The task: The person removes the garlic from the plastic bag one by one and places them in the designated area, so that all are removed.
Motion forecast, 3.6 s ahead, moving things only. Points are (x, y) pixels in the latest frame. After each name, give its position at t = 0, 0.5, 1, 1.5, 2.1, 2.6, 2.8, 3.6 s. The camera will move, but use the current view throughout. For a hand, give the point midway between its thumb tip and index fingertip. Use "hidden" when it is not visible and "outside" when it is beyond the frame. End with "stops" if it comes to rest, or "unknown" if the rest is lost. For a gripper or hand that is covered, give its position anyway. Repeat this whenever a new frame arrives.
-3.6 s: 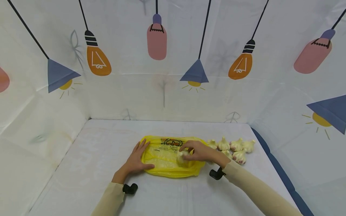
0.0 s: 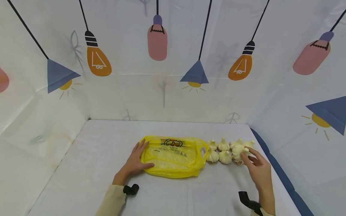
white garlic bulb: (239, 152) (244, 154) (248, 154) (254, 157) (254, 158) (253, 159) (252, 160) hidden
right hand: (246, 152) (250, 154) (255, 155) (261, 156) stops

